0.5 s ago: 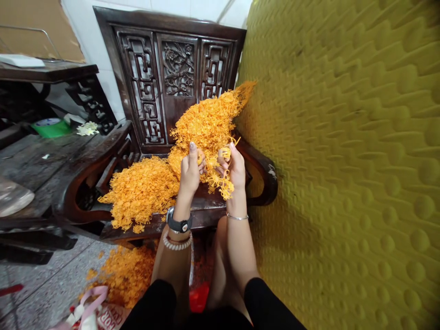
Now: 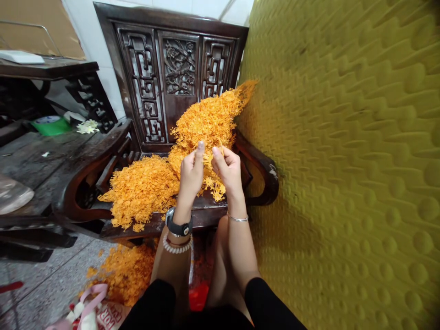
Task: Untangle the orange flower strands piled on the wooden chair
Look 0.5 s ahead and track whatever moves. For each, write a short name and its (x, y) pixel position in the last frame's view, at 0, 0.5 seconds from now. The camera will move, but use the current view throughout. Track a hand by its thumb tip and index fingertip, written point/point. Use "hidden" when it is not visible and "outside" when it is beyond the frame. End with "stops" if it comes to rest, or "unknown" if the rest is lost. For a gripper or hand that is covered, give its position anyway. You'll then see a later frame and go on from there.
left hand: (201, 145)/(202, 164) (215, 153)/(213, 169)
right hand: (214, 148)/(219, 162) (225, 144)/(226, 162)

